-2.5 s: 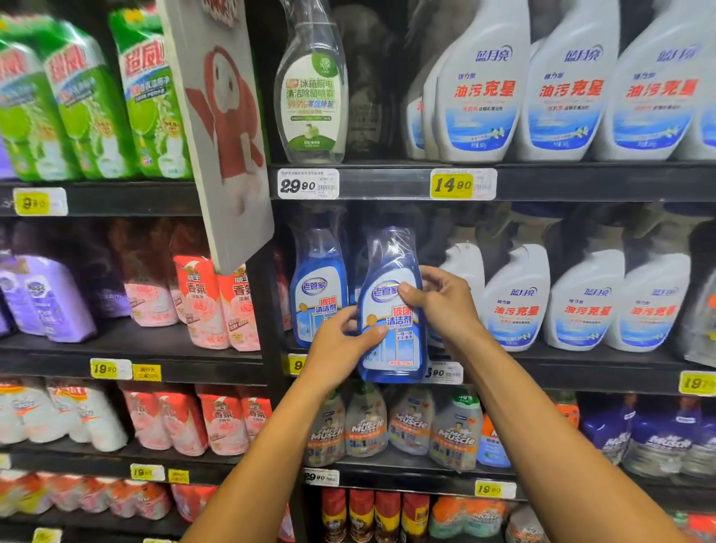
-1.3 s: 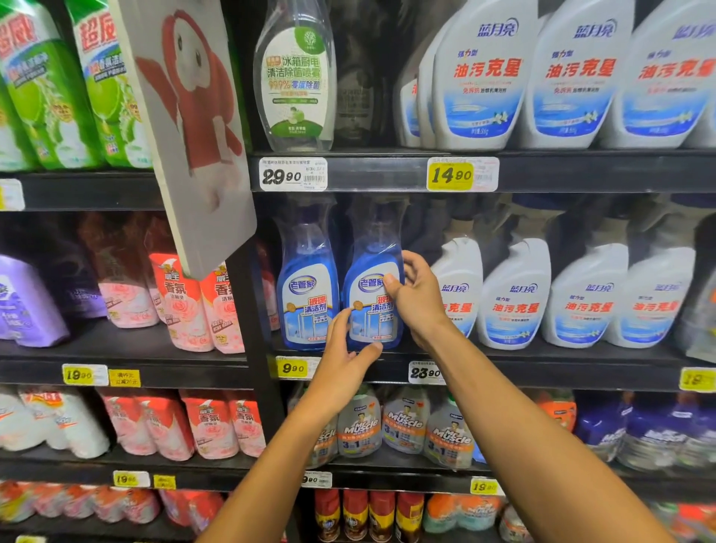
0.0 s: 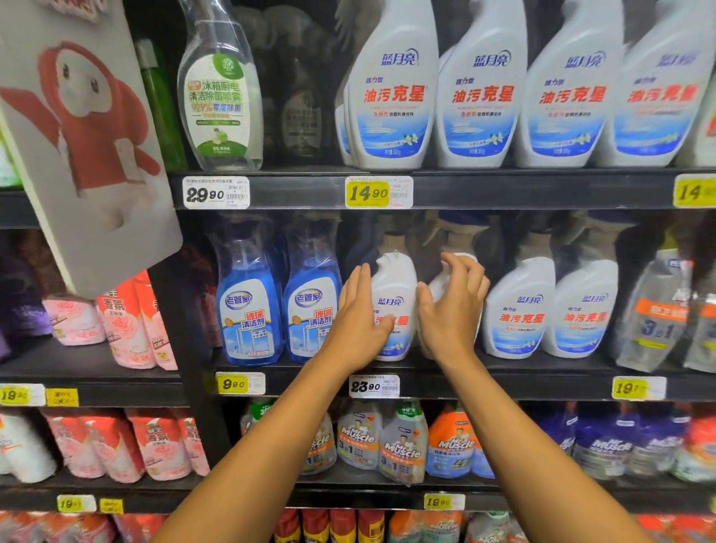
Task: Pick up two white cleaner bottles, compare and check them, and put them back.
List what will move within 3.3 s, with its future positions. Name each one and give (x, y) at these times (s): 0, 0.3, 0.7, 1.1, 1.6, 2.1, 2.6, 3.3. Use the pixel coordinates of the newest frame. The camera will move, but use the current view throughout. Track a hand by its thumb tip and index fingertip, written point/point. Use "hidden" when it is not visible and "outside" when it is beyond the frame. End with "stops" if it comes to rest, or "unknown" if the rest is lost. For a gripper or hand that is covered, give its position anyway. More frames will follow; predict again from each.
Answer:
twin pack of white cleaner bottles: (418, 299) (421, 298) (425, 300) (425, 301) (430, 313) (413, 357) (366, 392) (288, 418)
left hand: (391, 317)/(365, 264) (397, 313)/(369, 265) (397, 317)/(377, 274) (398, 326)/(381, 282) (396, 337)/(387, 298) (372, 367)/(356, 334) (315, 416)/(320, 382) (234, 441)/(268, 415)
right hand: (425, 286)/(445, 256) (435, 285)/(478, 257) (438, 291)/(476, 259) (441, 306)/(472, 273) (451, 336)/(471, 298) (444, 358)/(455, 334) (423, 379)/(413, 362) (334, 391)/(343, 383)

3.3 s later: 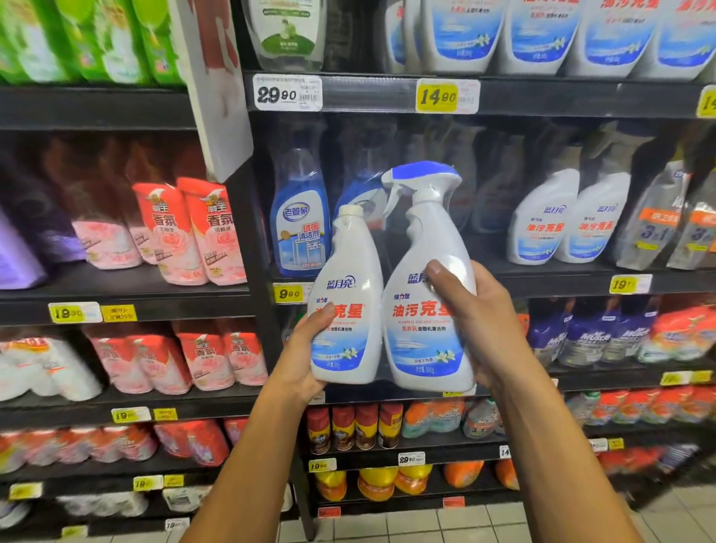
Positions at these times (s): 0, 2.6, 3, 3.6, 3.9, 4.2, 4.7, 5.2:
twin pack of white cleaner bottles: (388, 293) hidden (494, 296) (493, 310) (495, 308) (494, 306) (489, 307) (486, 304)

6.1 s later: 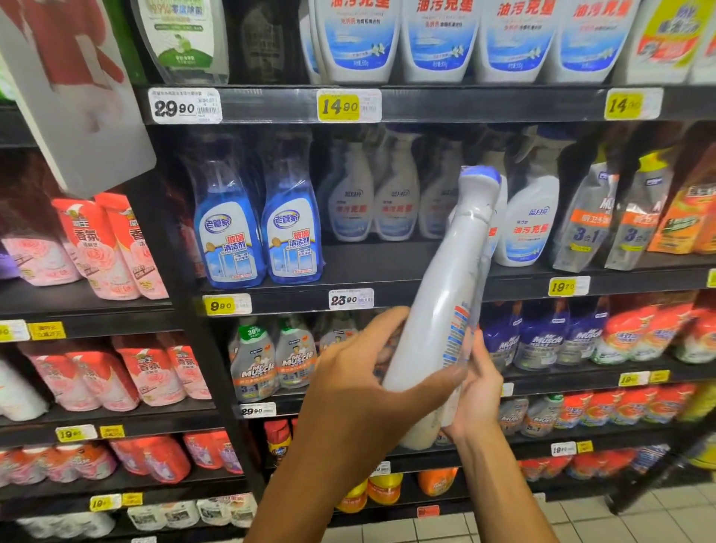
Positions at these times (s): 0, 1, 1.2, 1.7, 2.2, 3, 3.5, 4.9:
twin pack of white cleaner bottles: (442, 313) (389, 328) (382, 319) (383, 302) (373, 308) (365, 277) (351, 277) (328, 310)
left hand: (467, 385)/(441, 316) (349, 368)/(337, 321) (336, 354)/(340, 313) (336, 344)/(330, 296) (315, 312)/(318, 284) (298, 261)/(317, 260) (295, 273)/(282, 229) unknown
right hand: (473, 331)/(436, 322) (433, 360)/(439, 324) (427, 362)/(437, 307) (427, 352)/(441, 295) (430, 311)/(422, 289) (427, 246)/(405, 252) (402, 263)/(395, 240) (364, 222)/(360, 233)

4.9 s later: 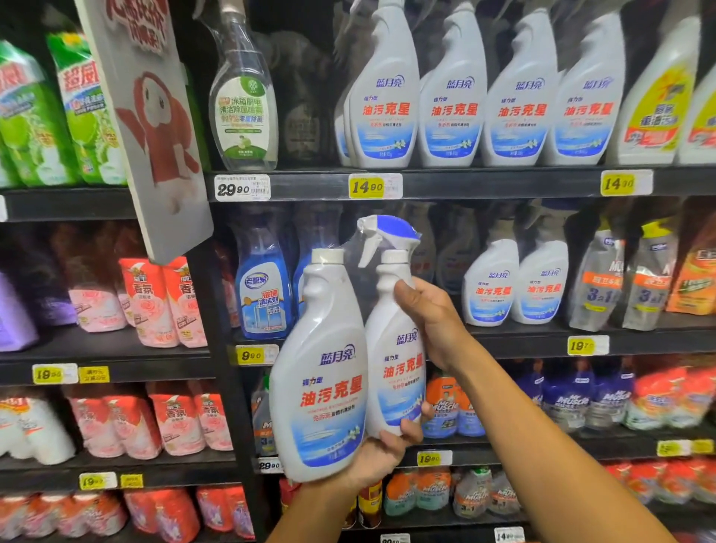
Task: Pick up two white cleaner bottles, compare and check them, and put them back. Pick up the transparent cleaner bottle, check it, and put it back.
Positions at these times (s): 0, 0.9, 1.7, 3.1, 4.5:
twin pack of white cleaner bottles: (356, 364) (395, 365) (407, 276) (417, 273) hidden
right hand: (389, 286)/(385, 295) (424, 306)/(434, 315) (434, 232)/(444, 243) (442, 241)/(452, 240) (243, 98)/(261, 91)

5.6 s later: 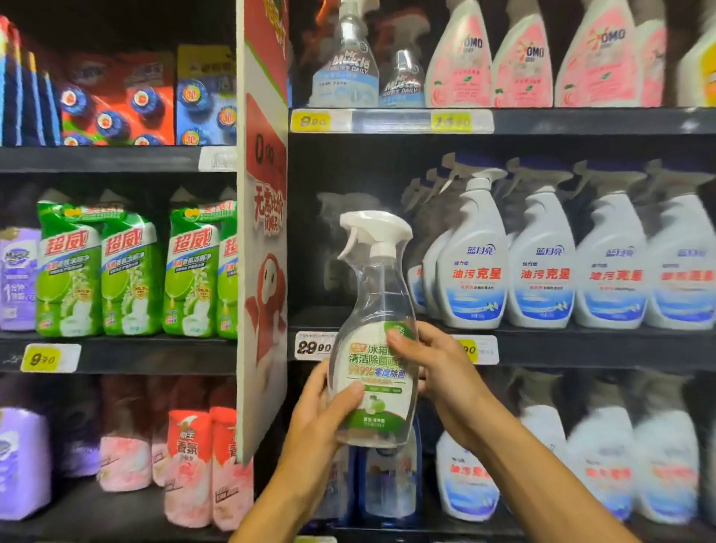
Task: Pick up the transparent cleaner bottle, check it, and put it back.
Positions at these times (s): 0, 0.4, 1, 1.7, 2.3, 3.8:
transparent spray bottle with green label: (375, 341) (405, 424) outside outside outside outside
left hand: (364, 389)/(359, 356) (403, 484)/(398, 434) outside outside outside outside
right hand: (386, 335)/(377, 330) (418, 429)/(409, 408) outside outside outside outside

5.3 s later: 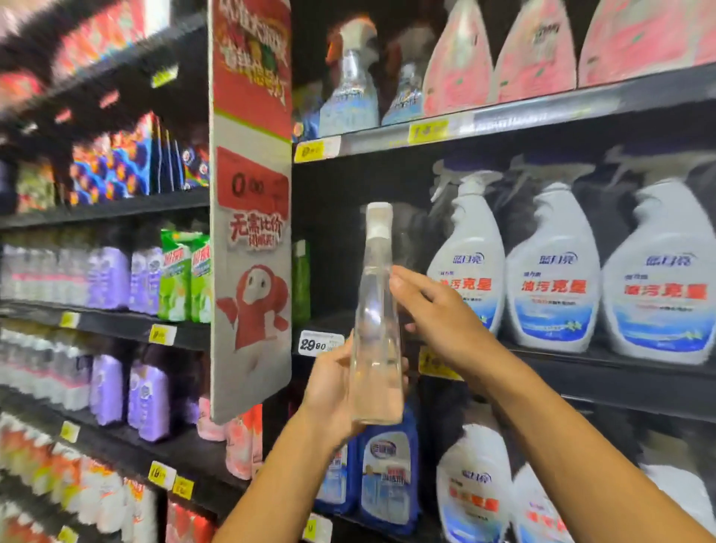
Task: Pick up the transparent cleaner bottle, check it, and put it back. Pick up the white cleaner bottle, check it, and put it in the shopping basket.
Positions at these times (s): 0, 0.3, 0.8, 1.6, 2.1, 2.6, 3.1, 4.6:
transparent spray bottle with green label: (377, 325) (372, 269) (361, 266) (347, 262) (336, 265) stops
white spray bottle with blue trigger: (465, 263) (465, 263) (465, 263) (465, 263) (465, 263) (463, 265) (461, 258) outside
left hand: (362, 328)/(394, 327) (338, 263)/(350, 268) (328, 258)/(332, 252) (329, 261)/(327, 245) (433, 274)/(422, 253) (451, 287)/(445, 275) (450, 299)/(439, 274) outside
right hand: (388, 271)/(369, 271) (356, 261)/(365, 247) (340, 262)/(345, 247) (376, 231)/(384, 203) (516, 215)/(513, 196) (466, 248)/(479, 231) (469, 252)/(478, 226) outside

